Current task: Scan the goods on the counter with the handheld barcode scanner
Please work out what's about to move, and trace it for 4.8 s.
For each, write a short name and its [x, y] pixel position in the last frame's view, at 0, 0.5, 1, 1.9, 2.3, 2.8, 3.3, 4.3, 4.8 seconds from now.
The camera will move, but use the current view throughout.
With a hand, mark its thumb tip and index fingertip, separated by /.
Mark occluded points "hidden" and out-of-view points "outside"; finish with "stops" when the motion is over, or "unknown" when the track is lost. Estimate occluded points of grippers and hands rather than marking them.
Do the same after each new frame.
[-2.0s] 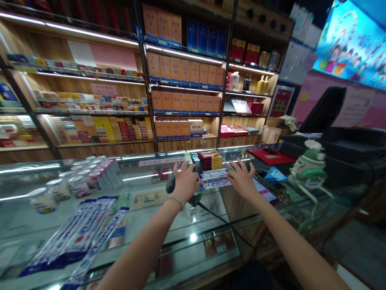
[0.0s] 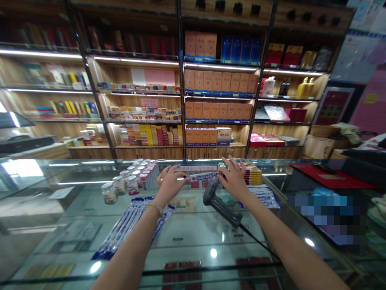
black handheld barcode scanner: [221, 206] [221, 206] [221, 206] [221, 206] [221, 206] [221, 206] [221, 206] [215, 199] [216, 198]
long blue and white candy packet: [202, 176] [203, 178] [204, 180] [206, 180] [206, 182] [203, 174] [196, 175] [190, 173] [190, 173]
left hand: [188, 178]/[187, 179] [190, 179]/[188, 182] [190, 175]/[190, 185] [199, 189]/[202, 173] [198, 186]/[199, 179] [189, 182]/[190, 176] [182, 181]/[185, 176] [180, 181]/[182, 176] [180, 181]/[182, 176]
right hand: [219, 175]/[218, 173] [219, 181]/[216, 176] [219, 179]/[218, 181] [215, 182]/[216, 185] [216, 183]/[216, 186] [218, 176]/[218, 172] [209, 205]/[220, 190] [211, 204]/[208, 197] [213, 204]/[210, 196]

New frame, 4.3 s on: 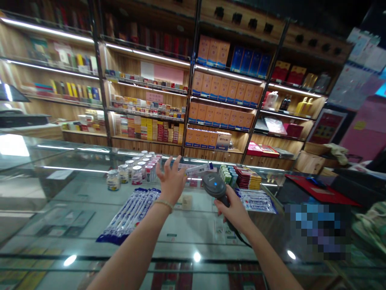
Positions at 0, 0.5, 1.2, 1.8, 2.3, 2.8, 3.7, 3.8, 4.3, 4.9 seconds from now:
black handheld barcode scanner: [221, 196] [222, 195] [217, 197] [224, 207] stops
long blue and white candy packet: [195, 169] [196, 169] [197, 169] [201, 172] [206, 176] [211, 174] [188, 183] [182, 191] [156, 218] [153, 217]
left hand: [185, 176]/[187, 171] [185, 176]/[187, 171] [186, 175]/[188, 173] [193, 179]/[194, 174] [198, 180]/[196, 181] [198, 175]/[194, 175] unknown
right hand: [216, 200]/[213, 193] [217, 200]/[215, 192] [211, 205]/[217, 194] [213, 178]/[209, 168] [216, 176]/[215, 177] [218, 174]/[218, 176] [203, 177]/[204, 177] [195, 179]/[196, 178] [169, 193]/[169, 192] [164, 196]/[166, 192]

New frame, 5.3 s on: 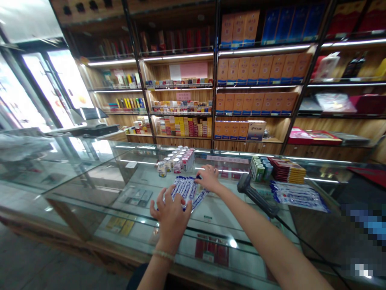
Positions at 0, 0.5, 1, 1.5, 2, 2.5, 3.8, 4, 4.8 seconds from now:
left hand: [187, 201]/[183, 204] [186, 198]/[183, 192] [187, 194]/[182, 183] [213, 174]/[208, 164] [246, 161]/[243, 151] [252, 160]/[251, 152] [259, 171]/[261, 169] [256, 169]/[258, 165] [245, 167]/[245, 163]
right hand: [195, 180]/[196, 177] [195, 179]/[194, 173] [195, 177]/[194, 166] [221, 168]/[220, 157] [259, 159]/[258, 149] [264, 161]/[262, 150] [263, 170]/[262, 167] [263, 168]/[263, 166] [262, 166]/[261, 163]

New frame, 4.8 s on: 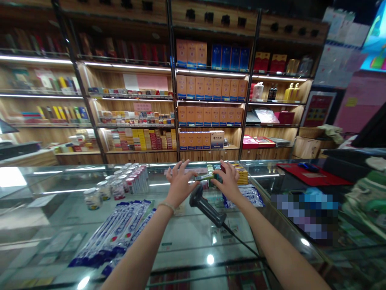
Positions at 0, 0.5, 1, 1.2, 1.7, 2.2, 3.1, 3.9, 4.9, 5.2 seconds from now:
black handheld barcode scanner: [207, 208] [207, 208] [207, 208] [207, 208] [199, 201] [198, 194] [198, 197] [199, 205] [202, 213] [202, 213]
small green gum pack: [206, 176] [202, 179] [192, 176] [192, 176] [191, 177] [186, 173] [185, 174] [185, 174] [191, 174] [191, 174]
left hand: [196, 182]/[196, 178] [192, 183]/[193, 179] [184, 182]/[184, 176] [184, 182]/[185, 177] [184, 182]/[184, 177] [179, 180]/[179, 175] [179, 180]/[179, 175] [179, 180]/[179, 175] [183, 181]/[183, 175] [184, 182]/[184, 176]
right hand: [213, 179]/[212, 175] [210, 181]/[208, 175] [196, 207]/[205, 189] [195, 211]/[205, 192] [199, 208]/[205, 195] [196, 202]/[197, 192] [194, 202]/[197, 193] [192, 214]/[202, 199] [197, 176]/[199, 171] [196, 175]/[197, 171]

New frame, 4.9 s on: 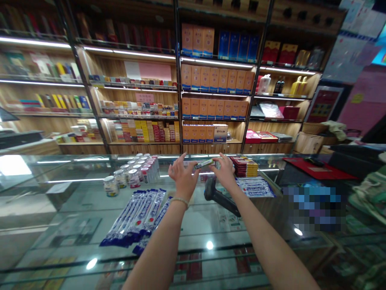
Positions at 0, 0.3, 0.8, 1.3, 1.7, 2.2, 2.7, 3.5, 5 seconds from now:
small green gum pack: [204, 164] [205, 164] [206, 163] [202, 162] [185, 165] [163, 164] [159, 168] [159, 170] [160, 163]
left hand: [198, 170]/[198, 165] [199, 171]/[198, 165] [200, 172]/[200, 167] [194, 166]/[195, 158] [178, 169]/[180, 166] [157, 164]/[158, 163] [154, 168]/[155, 168] [152, 172]/[156, 169] [155, 165]/[159, 162]
right hand: [211, 166]/[211, 161] [210, 164]/[211, 161] [210, 164]/[211, 163] [204, 163]/[205, 162] [186, 169]/[188, 167] [165, 164]/[168, 164] [163, 169]/[164, 169] [164, 178]/[164, 168] [165, 169]/[162, 159]

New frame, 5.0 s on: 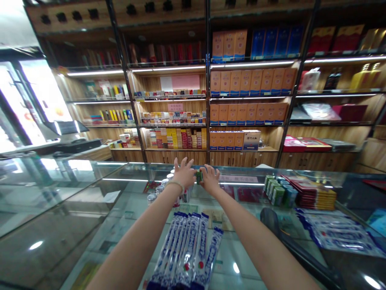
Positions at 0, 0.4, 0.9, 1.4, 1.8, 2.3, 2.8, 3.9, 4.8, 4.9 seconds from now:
small green gum pack: hidden hidden hidden hidden hidden [285, 187] [285, 187] [286, 188] [279, 188] [277, 189]
left hand: [194, 177]/[197, 174] [195, 176]/[197, 171] [200, 175]/[199, 165] [221, 179]/[219, 166] [244, 180]/[243, 170] [271, 183]/[267, 173] [278, 192]/[275, 181] [281, 194]/[278, 186] [271, 197]/[267, 189] [267, 196]/[264, 188]
right hand: [203, 182]/[200, 171] [203, 181]/[201, 168] [206, 182]/[205, 166] [232, 185]/[229, 172] [264, 183]/[260, 169] [287, 187]/[285, 169] [283, 193]/[280, 178] [290, 189]/[287, 186] stops

